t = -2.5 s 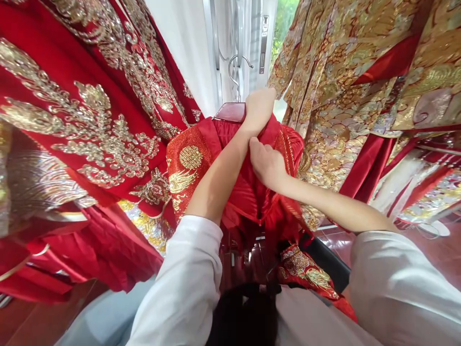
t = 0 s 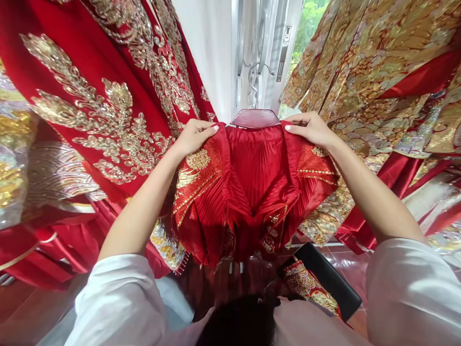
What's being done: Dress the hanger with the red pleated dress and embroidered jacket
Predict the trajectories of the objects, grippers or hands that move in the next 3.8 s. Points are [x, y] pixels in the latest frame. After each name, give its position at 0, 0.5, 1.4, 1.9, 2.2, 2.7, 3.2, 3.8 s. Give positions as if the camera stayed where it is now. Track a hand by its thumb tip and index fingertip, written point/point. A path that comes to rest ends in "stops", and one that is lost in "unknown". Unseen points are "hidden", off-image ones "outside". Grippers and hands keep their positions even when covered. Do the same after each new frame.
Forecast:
red pleated dress: [252, 187] [256, 190] [256, 197] [256, 197] [252, 195] [255, 200] [252, 199] [245, 203]
right hand: [282, 128]/[280, 125] [281, 133]/[279, 129] [289, 131]/[292, 140] [296, 137]/[293, 138] [291, 133]/[288, 136] [306, 169]/[313, 157] [294, 171]/[290, 161] [307, 155]/[303, 149]

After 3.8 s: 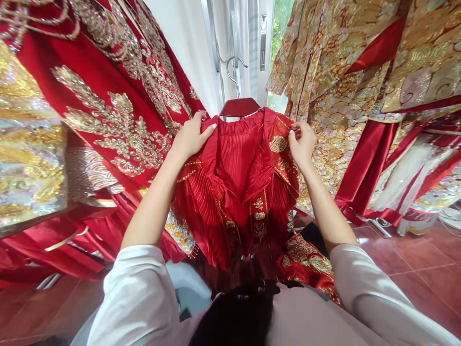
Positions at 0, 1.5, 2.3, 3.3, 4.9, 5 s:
red pleated dress: [239, 185] [246, 178] [246, 176] [245, 174] [249, 169] [247, 167]
left hand: [214, 129]/[209, 127] [207, 116]/[197, 128] [219, 201]/[215, 195] [246, 221]/[248, 223] [252, 214]/[254, 218] [253, 213]/[255, 218]
right hand: [289, 134]/[286, 130] [277, 121]/[274, 118] [253, 202]/[253, 208] [244, 205]/[246, 210] [241, 183]/[240, 181] [241, 183]/[240, 182]

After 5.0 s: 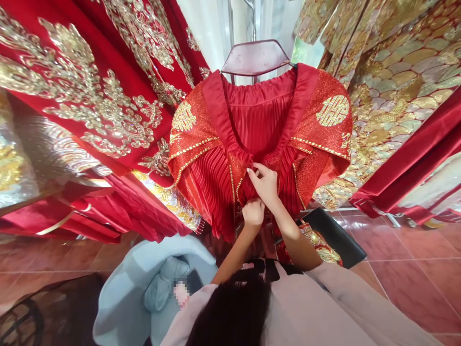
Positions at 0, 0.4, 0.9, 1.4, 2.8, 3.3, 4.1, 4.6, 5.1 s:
red pleated dress: [258, 149] [258, 153] [256, 157] [259, 159] [259, 157] [258, 157] [257, 164] [257, 161] [260, 160]
left hand: [260, 201]/[261, 205] [251, 191]/[257, 188] [249, 195]/[257, 199] [238, 194]/[241, 189] [239, 188]/[242, 185] [166, 121]/[165, 137] [243, 145]/[247, 143] [218, 101]/[206, 102] [231, 96]/[230, 98]
right hand: [250, 170]/[248, 167] [258, 202]/[255, 206] [259, 183]/[258, 191] [259, 193]/[259, 196] [257, 194]/[254, 198] [325, 123]/[315, 114] [274, 134]/[270, 140] [312, 99]/[305, 98] [270, 94]/[269, 107]

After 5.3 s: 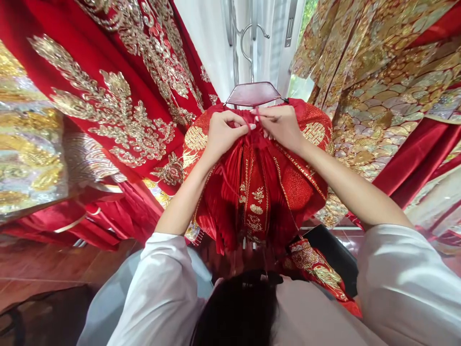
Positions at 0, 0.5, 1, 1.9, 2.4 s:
red pleated dress: [255, 175] [255, 175] [256, 173] [258, 166] [257, 163]
left hand: [253, 126]/[246, 128] [248, 135]/[248, 137] [243, 133]/[239, 138] [250, 165]/[251, 153] [249, 161]/[245, 156]
right hand: [254, 114]/[249, 122] [253, 129]/[249, 133] [266, 128]/[268, 130] [252, 162]/[251, 155] [257, 160]/[255, 160]

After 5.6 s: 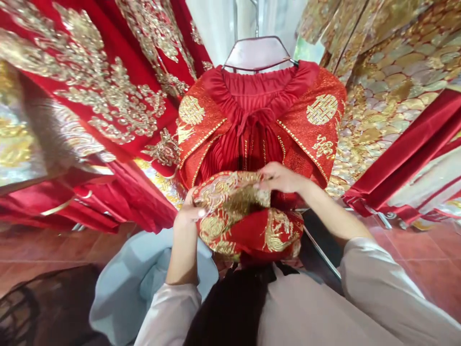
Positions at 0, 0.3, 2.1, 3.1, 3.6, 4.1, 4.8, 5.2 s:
red pleated dress: [261, 135] [261, 135] [261, 135] [261, 135] [261, 135] [261, 135] [286, 150] [284, 156]
red jacket with gold embroidery: [245, 216] [237, 211] [222, 148] [216, 147] [219, 143] [219, 143] [223, 137] [225, 135]
left hand: [212, 205]/[212, 190] [224, 216]/[225, 208] unknown
right hand: [252, 193]/[254, 197] [243, 157]/[244, 156] [245, 96]/[257, 109] [285, 87]/[288, 90] unknown

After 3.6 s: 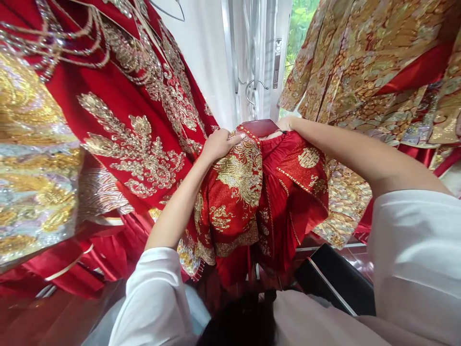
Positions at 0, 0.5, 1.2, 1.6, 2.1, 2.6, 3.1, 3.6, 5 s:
red jacket with gold embroidery: [230, 190] [230, 191] [232, 185] [236, 185] [233, 199] [228, 198] [228, 194] [224, 194] [192, 169]
left hand: [243, 139]/[228, 144] [238, 138]/[235, 147] [222, 118]/[225, 125] [242, 122]/[233, 137] [249, 132]/[240, 132] [237, 139]/[235, 139] [230, 138]/[230, 140] [230, 137]/[223, 138] [184, 95]/[191, 99]

